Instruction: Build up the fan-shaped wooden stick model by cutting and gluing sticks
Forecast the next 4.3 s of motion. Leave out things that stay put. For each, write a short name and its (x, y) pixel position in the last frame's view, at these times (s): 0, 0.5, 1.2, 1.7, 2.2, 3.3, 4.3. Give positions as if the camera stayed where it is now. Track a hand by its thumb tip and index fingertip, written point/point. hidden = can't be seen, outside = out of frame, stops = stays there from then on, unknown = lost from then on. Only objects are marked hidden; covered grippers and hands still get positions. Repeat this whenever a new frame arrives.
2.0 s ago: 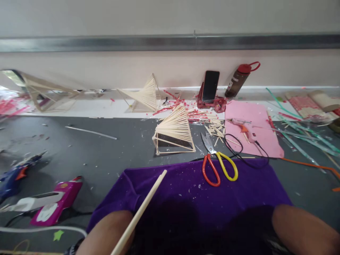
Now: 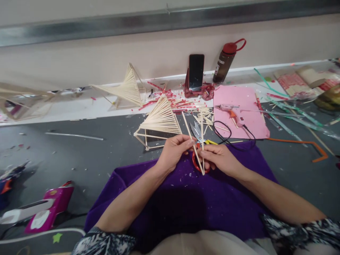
wooden stick: (193, 143) (178, 140) (228, 130) (196, 137) (168, 123) (159, 131) (158, 132)
wooden stick: (202, 145) (197, 183) (195, 191) stops
left hand: (195, 140)/(196, 142) (182, 140)/(182, 139) (193, 151)/(197, 151) (170, 139)/(173, 136) unknown
right hand: (200, 152)/(199, 160) (208, 191)/(208, 188) (244, 118)/(239, 122) (230, 137)/(229, 134) (195, 126)/(188, 125) (180, 135)/(172, 132) (177, 137)/(170, 135)

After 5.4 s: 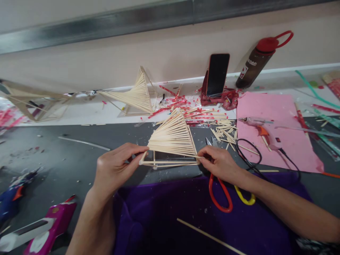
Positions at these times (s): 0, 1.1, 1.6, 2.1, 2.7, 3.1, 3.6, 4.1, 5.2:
wooden stick: (174, 152) (172, 152) (173, 150) outside outside outside (185, 243) (180, 232) (182, 194)
scissors with red and yellow handles: (223, 180) (223, 180) (223, 180) (223, 180) (223, 180) (223, 180) (224, 177) (240, 177) (230, 212)
right hand: (201, 159)/(200, 160) (199, 157)/(196, 159) (200, 156)/(198, 158) (215, 218)/(211, 222) (214, 242)/(213, 238) outside (226, 190)/(232, 167) (248, 187)/(239, 166) (233, 225)/(217, 190)

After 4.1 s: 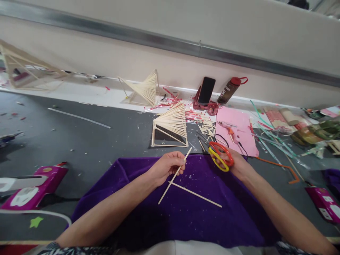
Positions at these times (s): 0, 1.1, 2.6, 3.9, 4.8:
wooden stick: (175, 176) (182, 146) (184, 151) (185, 148) (186, 152)
scissors with red and yellow handles: (215, 152) (208, 162) (207, 163) (213, 160) (210, 164)
left hand: (187, 163)/(184, 162) (190, 144)/(187, 142) (194, 150)/(192, 148) (195, 145)/(193, 149) (196, 150)/(197, 154)
right hand: (218, 157)/(214, 148) (208, 177)/(201, 152) (204, 165)/(197, 151) (209, 163)/(201, 150) (209, 167)/(200, 150)

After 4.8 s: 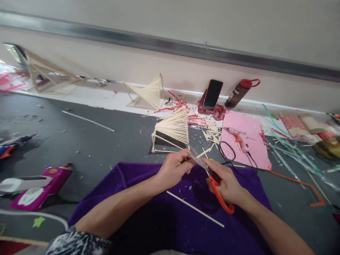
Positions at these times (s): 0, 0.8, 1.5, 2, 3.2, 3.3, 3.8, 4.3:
wooden stick: (184, 164) (184, 165) (186, 167) (186, 161) (186, 167) (186, 167) (188, 173) (185, 167)
left hand: (195, 162)/(196, 166) (196, 157)/(194, 161) (200, 163)/(198, 167) (196, 159)/(196, 160) (199, 163)/(199, 169) (201, 164)/(199, 168) (201, 167)/(198, 169) (198, 163)/(196, 167)

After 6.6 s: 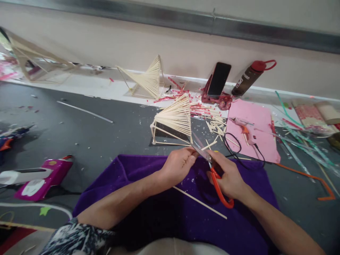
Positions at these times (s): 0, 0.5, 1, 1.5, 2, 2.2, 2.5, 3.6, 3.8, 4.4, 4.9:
wooden stick: (189, 159) (190, 160) (194, 171) (198, 188) (187, 161) (189, 164) (190, 170) (190, 168) (193, 175) (188, 161) (189, 164)
scissors with red and yellow handles: (213, 170) (213, 175) (219, 178) (224, 188) (211, 177) (212, 177) (217, 179) (217, 178) (221, 180) (214, 173) (217, 175)
left hand: (195, 155)/(201, 158) (198, 162)/(205, 164) (206, 174)/(206, 179) (210, 180)/(205, 197) (196, 160)/(202, 162) (198, 161)/(205, 168) (200, 171)/(205, 175) (204, 163)/(200, 169) (208, 171)/(204, 177) (194, 157)/(196, 164) (199, 163)/(202, 172)
right hand: (211, 172)/(204, 153) (205, 177)/(204, 159) (216, 179)/(207, 163) (220, 187)/(207, 172) (209, 177)/(203, 157) (209, 179)/(202, 159) (215, 180)/(204, 161) (217, 178)/(204, 159) (220, 180)/(206, 163) (214, 176)/(204, 155) (215, 176)/(204, 159)

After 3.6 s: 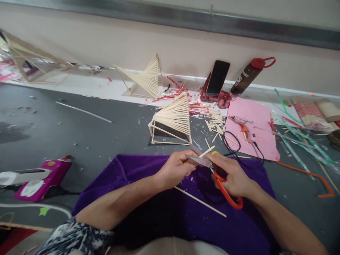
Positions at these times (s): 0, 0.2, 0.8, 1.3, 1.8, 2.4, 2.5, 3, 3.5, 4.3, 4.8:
wooden stick: (188, 166) (192, 174) (187, 160) (188, 163) (192, 172) (187, 154) (187, 156) (191, 170) (192, 174) (179, 161) (182, 163)
scissors with red and yellow handles: (216, 176) (220, 178) (213, 172) (216, 174) (221, 177) (212, 172) (213, 173) (221, 175) (222, 175) (209, 150) (210, 148)
left hand: (202, 162)/(199, 168) (206, 170)/(203, 175) (193, 156)/(195, 163) (198, 162)/(200, 171) (205, 165)/(202, 176) (192, 153)/(197, 154) (194, 154)/(198, 158) (204, 162)/(199, 169) (206, 164)/(201, 175) (193, 152)/(197, 151) (196, 161)/(199, 163)
right hand: (216, 177)/(203, 157) (219, 179)/(205, 161) (213, 174)/(203, 154) (215, 175)/(203, 157) (218, 180)/(204, 161) (211, 175)/(203, 153) (213, 176)/(203, 154) (217, 177)/(205, 158) (216, 181)/(208, 160) (208, 157)/(211, 142) (205, 161)/(200, 160)

